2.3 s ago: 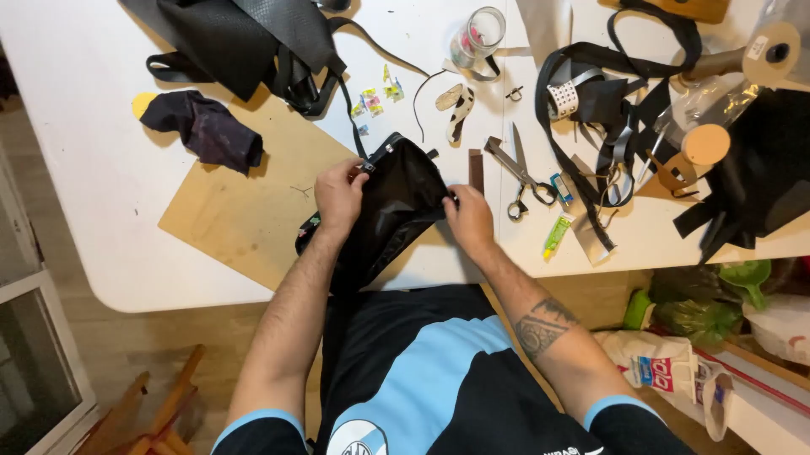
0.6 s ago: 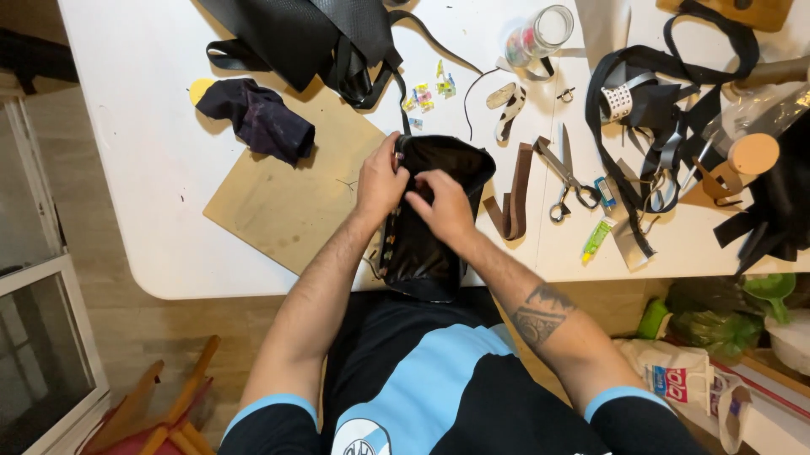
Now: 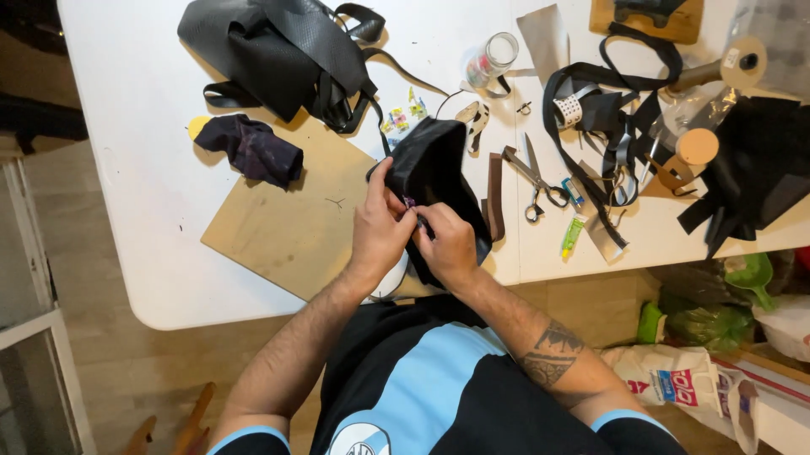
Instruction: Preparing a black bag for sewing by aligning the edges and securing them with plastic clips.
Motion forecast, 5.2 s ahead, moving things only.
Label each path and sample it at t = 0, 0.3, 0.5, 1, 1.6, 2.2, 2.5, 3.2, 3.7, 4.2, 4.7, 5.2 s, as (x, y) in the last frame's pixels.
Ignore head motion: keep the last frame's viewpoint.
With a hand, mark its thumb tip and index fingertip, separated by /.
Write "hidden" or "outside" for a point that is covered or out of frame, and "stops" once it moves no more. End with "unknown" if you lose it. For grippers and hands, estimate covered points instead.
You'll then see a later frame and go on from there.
black fabric bag: (433, 196) (416, 249) (415, 274) (398, 253) (427, 284) (394, 273) (407, 276) (415, 299) (418, 296) (419, 299) (421, 301) (419, 288)
left hand: (409, 213)/(388, 160) (394, 204)/(403, 192) (404, 252)/(401, 234) (436, 310)/(434, 277) (407, 344)/(404, 287) (399, 338)/(406, 293) (426, 330)/(414, 282) (410, 292)/(432, 295) (425, 291)/(427, 290) (423, 293)/(424, 299) (439, 310)/(427, 313) (446, 299)/(441, 289)
right hand: (417, 223)/(415, 206) (432, 241)/(423, 232) (447, 263)/(440, 255) (442, 288)/(453, 277) (411, 317)/(418, 313) (401, 309)/(408, 311) (425, 300)/(425, 299) (433, 308)/(432, 309) (448, 301)/(447, 300) (449, 298)/(448, 294) (450, 294)/(447, 291) (460, 296)/(457, 286)

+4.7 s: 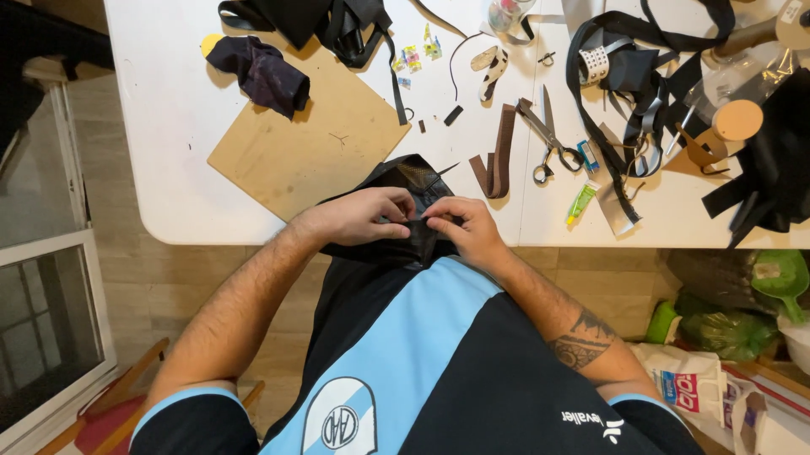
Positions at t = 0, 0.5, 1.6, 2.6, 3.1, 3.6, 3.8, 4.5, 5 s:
black fabric bag: (395, 221) (397, 210) (392, 206) (389, 206) (391, 188) (390, 182) (393, 183) (381, 193) (376, 196)
blue plastic clip: (404, 82) (404, 82) (404, 82) (404, 82) (404, 82) (399, 76) (397, 74) (412, 190) hidden
left hand: (410, 229)/(400, 234) (422, 226)/(420, 217) (425, 223)/(418, 211) (415, 213)/(416, 205) (402, 202)/(404, 196) (395, 201)/(393, 196) (395, 201)/(394, 195) (399, 199)/(403, 193) (409, 203)/(408, 194)
right hand: (426, 219)/(423, 217) (435, 222)/(434, 212) (432, 217)/(434, 209) (417, 209)/(419, 205) (424, 99)/(425, 84) (399, 74)/(405, 79) (399, 70)/(401, 72) (412, 189)/(423, 187) (401, 201)/(408, 190)

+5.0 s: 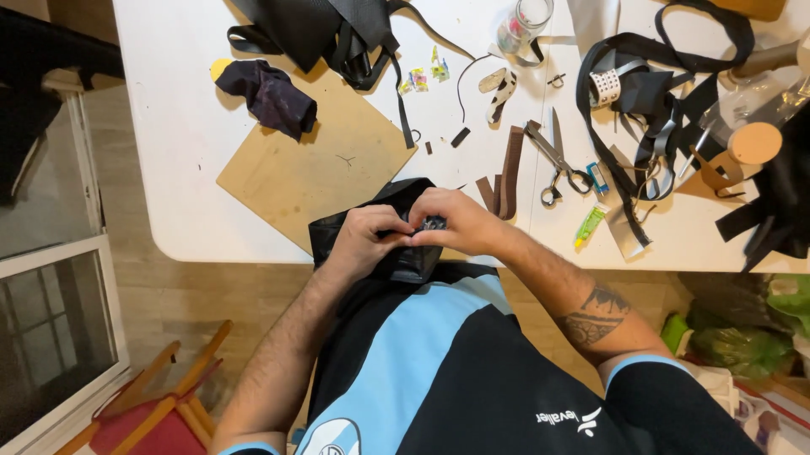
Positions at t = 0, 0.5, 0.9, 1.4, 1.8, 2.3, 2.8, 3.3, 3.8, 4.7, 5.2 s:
black fabric bag: (382, 235) (404, 243) (430, 249) (428, 250) (419, 246) (398, 234) (390, 213) (371, 207) (375, 210) (390, 217) (364, 188)
blue plastic clip: hidden hidden hidden hidden hidden hidden (452, 236) (434, 218) (438, 217) (459, 237) hidden
green plastic clip: (438, 72) (438, 72) (438, 72) (438, 72) (438, 72) (438, 72) (438, 72) (439, 106) (441, 154) (439, 236) (397, 235)
left hand: (416, 240)/(415, 232) (418, 251)/(420, 236) (425, 253)/(429, 238) (429, 265)/(433, 246) (427, 265)/(419, 250) (419, 258)/(418, 249) (410, 256)/(401, 253) (391, 239)/(386, 239) (399, 240)/(391, 235) (416, 236)/(406, 242) (310, 233)/(308, 235)
right hand: (407, 242)/(414, 229) (439, 250)/(446, 252) (460, 248)/(466, 254) (458, 259)/(468, 261) (463, 256)/(468, 257) (447, 250)/(447, 249) (441, 134)/(439, 125) (452, 85)/(455, 86) (436, 153)/(433, 142) (449, 162)/(446, 182) (421, 203)/(426, 203)

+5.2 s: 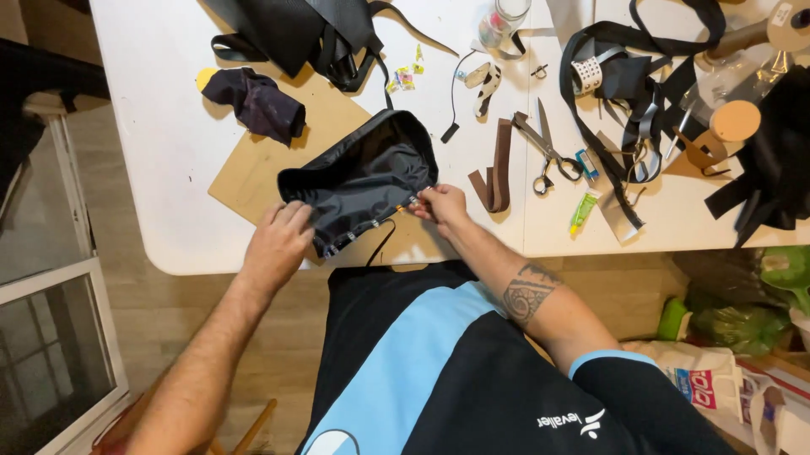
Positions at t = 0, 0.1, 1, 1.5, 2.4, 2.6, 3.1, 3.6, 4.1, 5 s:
black fabric bag: (361, 181) (359, 180) (386, 228) (406, 234) (427, 229) (426, 231) (416, 230) (409, 222) (421, 220) (427, 220)
green plastic clip: (397, 224) (388, 224) (296, 227) (338, 214) (352, 217) (351, 215) (350, 203) (344, 196) (369, 176) (372, 197)
left hand: (310, 227)/(308, 229) (337, 217)/(339, 215) (396, 235)/(383, 231) (409, 246)/(405, 245) (431, 251)/(431, 250) (426, 256)/(425, 248) (431, 261)/(423, 254) (426, 265)/(419, 253) (420, 243)/(419, 241) (433, 245)/(424, 217)
right hand: (417, 195)/(423, 194) (413, 199)/(418, 197) (424, 212)/(421, 204) (450, 247)/(450, 242) (457, 240)/(453, 236) (446, 246)/(445, 241) (459, 240)/(455, 237) (446, 242)/(449, 235) (450, 243)/(457, 239) (453, 239)/(458, 224)

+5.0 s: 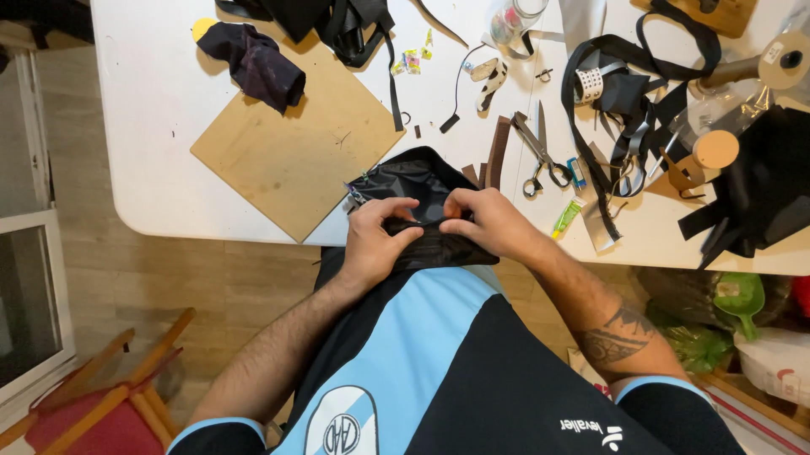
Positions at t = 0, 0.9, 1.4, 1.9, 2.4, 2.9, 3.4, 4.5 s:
green plastic clip: (364, 176) (371, 169) (368, 168) (369, 167) (370, 164) (377, 153) (374, 167) (372, 165)
left hand: (420, 232)/(415, 202) (418, 229)/(414, 217) (391, 229)/(397, 211) (401, 228)/(406, 211) (421, 231)/(423, 204) (421, 223)/(420, 198) (408, 237)/(409, 212) (388, 231)/(401, 211)
right hand: (441, 228)/(448, 214) (441, 236)/(441, 231) (441, 228)/(453, 231) (439, 230)/(453, 233) (440, 227)/(453, 230) (434, 227)/(433, 216) (427, 236)/(430, 226) (424, 236)/(426, 229)

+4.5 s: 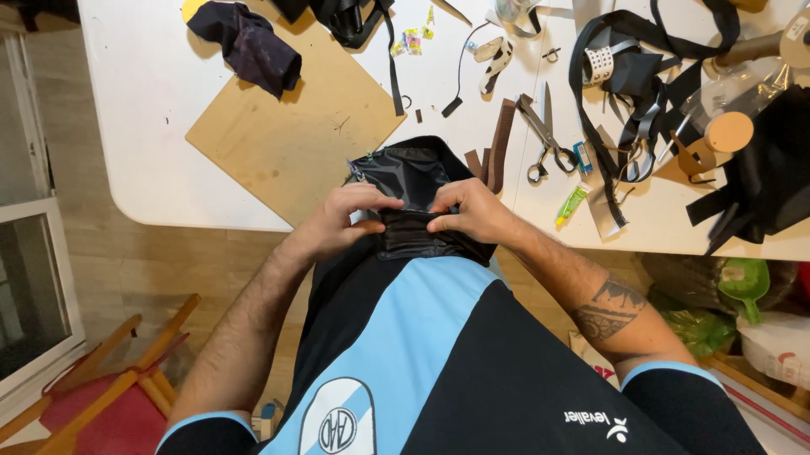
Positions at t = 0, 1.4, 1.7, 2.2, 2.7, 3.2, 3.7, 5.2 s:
black fabric bag: (418, 200) (425, 185) (427, 182) (435, 194) (391, 213) (385, 212) (404, 217) (410, 231)
green plastic clip: (371, 154) (373, 133) (358, 147) (332, 170) (307, 193) (312, 180) (336, 187) (350, 184)
left hand: (389, 223)/(402, 203) (411, 205)/(418, 172) (408, 190)/(409, 157) (430, 172)/(426, 169) (407, 183)/(410, 179) (407, 185)/(410, 184) (404, 189)/(407, 189) (410, 225)/(407, 222)
right hand: (426, 228)/(427, 220) (443, 214)/(451, 207) (442, 209)/(451, 203) (458, 197)/(459, 194) (427, 186)/(419, 174) (418, 188)/(422, 184) (416, 192)/(421, 186) (418, 234)/(412, 231)

